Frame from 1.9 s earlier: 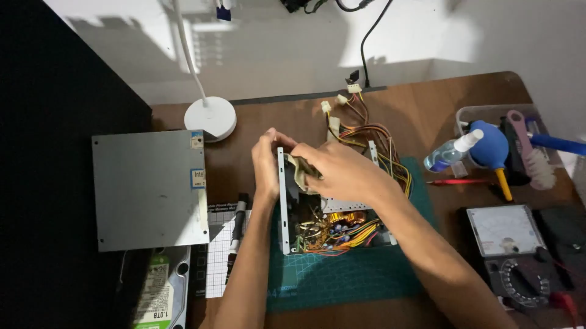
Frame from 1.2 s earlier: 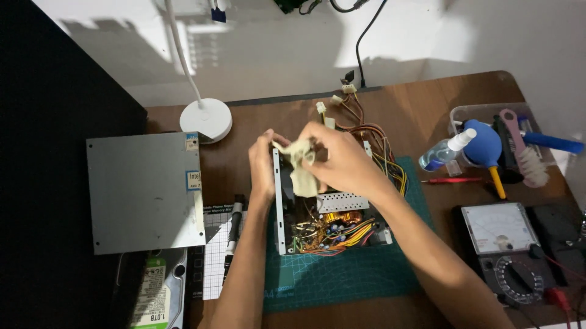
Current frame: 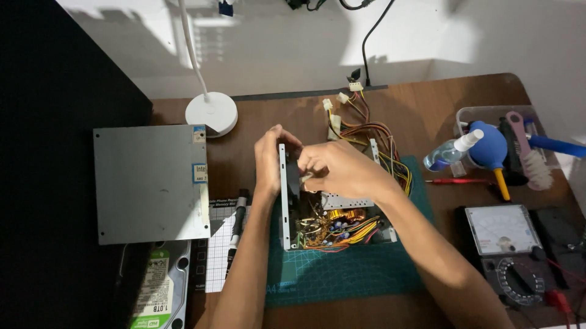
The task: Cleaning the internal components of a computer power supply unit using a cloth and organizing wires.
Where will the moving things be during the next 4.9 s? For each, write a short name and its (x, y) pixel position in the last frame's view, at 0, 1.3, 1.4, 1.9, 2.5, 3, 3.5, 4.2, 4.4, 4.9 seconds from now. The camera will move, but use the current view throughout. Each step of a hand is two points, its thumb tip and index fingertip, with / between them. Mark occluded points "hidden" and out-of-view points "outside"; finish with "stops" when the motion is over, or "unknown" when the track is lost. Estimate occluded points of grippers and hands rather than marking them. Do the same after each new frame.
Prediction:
right hand: (304, 187)/(300, 175) (303, 170)/(305, 158) (303, 169)/(304, 160) (301, 190)/(303, 186) (300, 190)/(301, 184) (298, 187)/(307, 180) (305, 184)/(300, 166) (308, 187)/(302, 179) (307, 177)/(300, 175) (317, 165)/(297, 160)

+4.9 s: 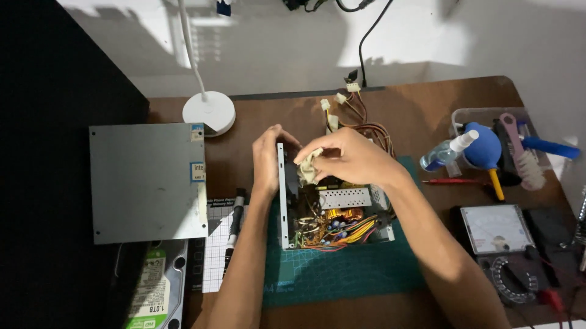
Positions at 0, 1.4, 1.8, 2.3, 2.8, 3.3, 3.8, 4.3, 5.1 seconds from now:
pale yellow cleaning cloth: (309, 166) (336, 153) (334, 171) (335, 166) (328, 163) (328, 161) (330, 165) stops
right hand: (315, 163)/(295, 159) (338, 163)/(337, 147) (333, 185)/(335, 185) (338, 174)/(323, 140) (324, 171)/(327, 167) (332, 160)/(326, 160) (336, 171)/(332, 139) (344, 169)/(340, 168) (342, 163)/(336, 174)

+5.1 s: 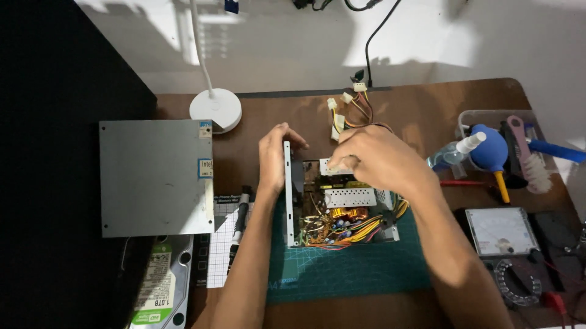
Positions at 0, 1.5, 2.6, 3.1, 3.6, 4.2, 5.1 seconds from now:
pale yellow cleaning cloth: (339, 167) (334, 168) (329, 167) (328, 161) (331, 165) (341, 165) (351, 160)
right hand: (348, 162)/(342, 173) (344, 161)/(330, 168) (341, 168)/(334, 167) (337, 161)/(329, 156) (341, 170)/(343, 174) (342, 168)/(338, 177) (349, 167)/(345, 175)

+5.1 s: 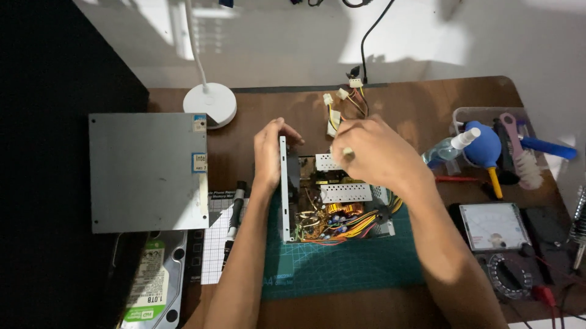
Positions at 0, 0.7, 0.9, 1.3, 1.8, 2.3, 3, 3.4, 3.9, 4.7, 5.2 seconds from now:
pale yellow cleaning cloth: (347, 154) (327, 161) (360, 150) (358, 149) (337, 192) (353, 189) (325, 180) (311, 175) (307, 184) (305, 194) (308, 207)
right hand: (344, 161)/(341, 169) (325, 166)/(321, 170) (353, 164)/(354, 172) (351, 158)/(351, 166) (336, 203)/(332, 193) (357, 197)/(355, 196) (339, 180)/(335, 181) (312, 177)/(305, 178) (311, 189)/(316, 187) (307, 199)/(301, 194) (305, 230)/(302, 211)

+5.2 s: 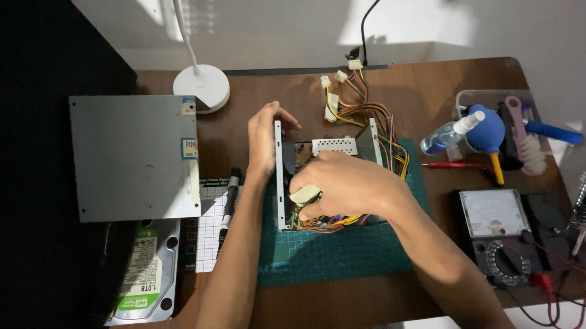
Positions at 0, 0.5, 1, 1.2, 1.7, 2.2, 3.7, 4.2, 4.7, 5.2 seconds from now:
pale yellow cleaning cloth: (305, 195) (330, 161) (349, 195) (363, 188) (346, 190) (338, 197) (332, 206) (333, 207) (327, 209) (339, 169)
left hand: (278, 104)/(299, 123) (279, 103)/(298, 125) (277, 104)/(288, 130) stops
right hand: (301, 219)/(298, 199) (323, 179)/(317, 171) (342, 202)/(344, 202) (359, 187)/(355, 188) (353, 204)/(346, 194) (346, 198)/(354, 193) (338, 202)/(333, 163) (339, 197)/(333, 200) (336, 202)/(342, 206) (356, 160)/(341, 165)

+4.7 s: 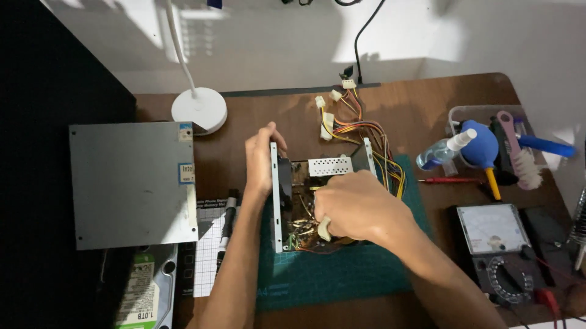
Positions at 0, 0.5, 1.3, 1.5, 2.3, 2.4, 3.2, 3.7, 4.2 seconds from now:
pale yellow cleaning cloth: (324, 228) (334, 190) (317, 170) (320, 174) (334, 174) (334, 171) (321, 171) stops
right hand: (333, 221)/(339, 226) (350, 180)/(336, 186) (310, 179)/(328, 167) (335, 167)/(327, 170) (344, 165)/(329, 169) (338, 164)/(326, 166) (333, 180)/(312, 179) (346, 186)/(305, 168) (327, 173)/(332, 167)

